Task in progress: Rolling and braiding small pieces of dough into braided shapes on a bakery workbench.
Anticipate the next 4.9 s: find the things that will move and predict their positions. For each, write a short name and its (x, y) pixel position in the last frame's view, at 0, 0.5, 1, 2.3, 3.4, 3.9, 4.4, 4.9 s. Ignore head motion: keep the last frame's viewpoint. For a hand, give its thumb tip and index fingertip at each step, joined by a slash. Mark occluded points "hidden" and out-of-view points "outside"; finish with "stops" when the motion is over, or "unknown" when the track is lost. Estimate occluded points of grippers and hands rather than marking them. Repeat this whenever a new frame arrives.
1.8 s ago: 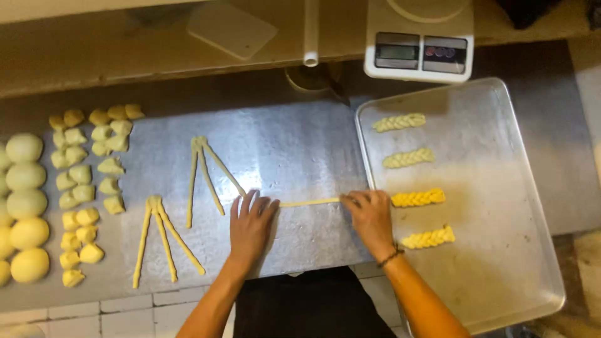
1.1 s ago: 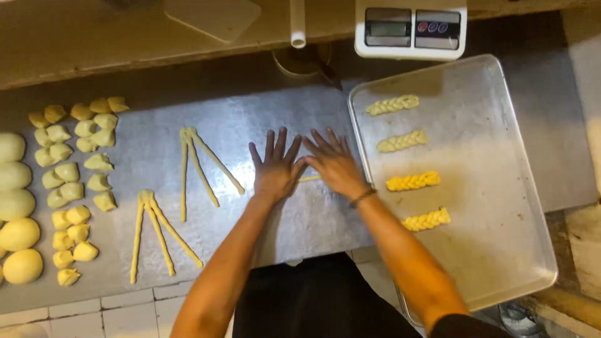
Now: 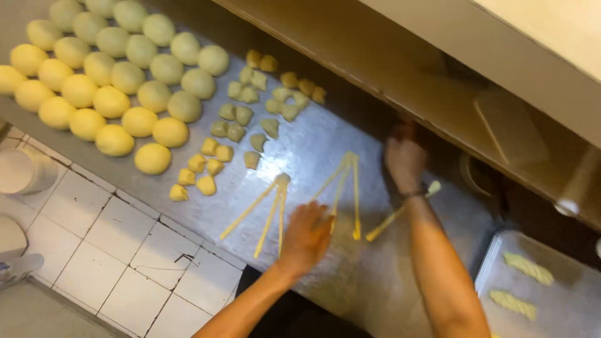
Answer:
pale dough piece / strand: hidden (383, 141) (438, 270) (412, 295) (444, 232) (433, 228) stops
yellowish dough piece / strand: (252, 160) (267, 171) (329, 269) (325, 266) (325, 266) (325, 266) (366, 297) (388, 293)
left hand: (329, 227)/(333, 215) (278, 180)/(264, 151) (350, 279)/(352, 250) (406, 311)/(422, 285) (448, 281)/(448, 280) (416, 299)/(435, 287) (328, 336)/(335, 329) (339, 297)/(348, 287)
right hand: (386, 138)/(392, 150) (381, 148)/(389, 144) (411, 256)/(445, 242) (409, 307)/(427, 287) (457, 200)/(452, 201) (453, 192)/(445, 181) (370, 314)/(375, 291) (374, 298)/(402, 270)

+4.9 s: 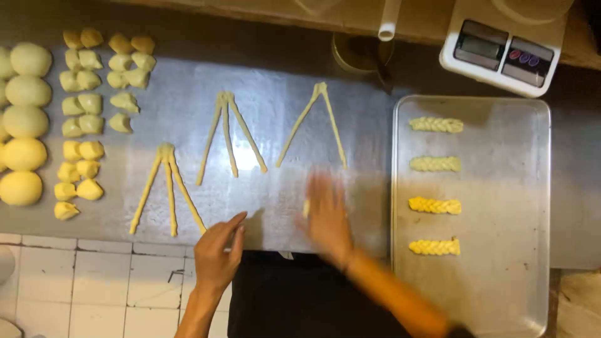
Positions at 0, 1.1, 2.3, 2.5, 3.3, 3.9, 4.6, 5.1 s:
yellowish dough piece / strand: (310, 207) (311, 231) (319, 132) stops
yellow three-strand dough braid: (170, 189) (170, 189) (170, 189) (170, 189) (159, 176) (157, 161) (164, 165) (155, 168)
left hand: (241, 229)/(243, 214) (308, 255)/(303, 222) (325, 195)/(327, 172) (308, 218)/(314, 200) (94, 189)/(94, 185) (144, 202)/(138, 177) (138, 205)/(132, 185) (119, 185)/(114, 174)
right hand: (292, 217)/(311, 179) (310, 253)/(317, 217) (327, 96)/(318, 91) (328, 83)/(319, 76) (155, 187)/(171, 179) (187, 149)/(194, 154) (184, 177)/(187, 174) (155, 200)/(157, 189)

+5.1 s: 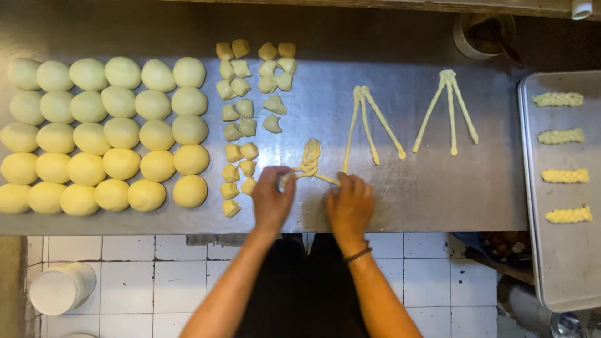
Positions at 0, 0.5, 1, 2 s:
left hand: (296, 180)/(293, 170) (285, 182)/(285, 178) (321, 210)/(319, 200) (302, 205)/(295, 198)
right hand: (328, 190)/(333, 180) (296, 194)/(295, 191) (324, 191)/(317, 187) (318, 200)/(307, 197)

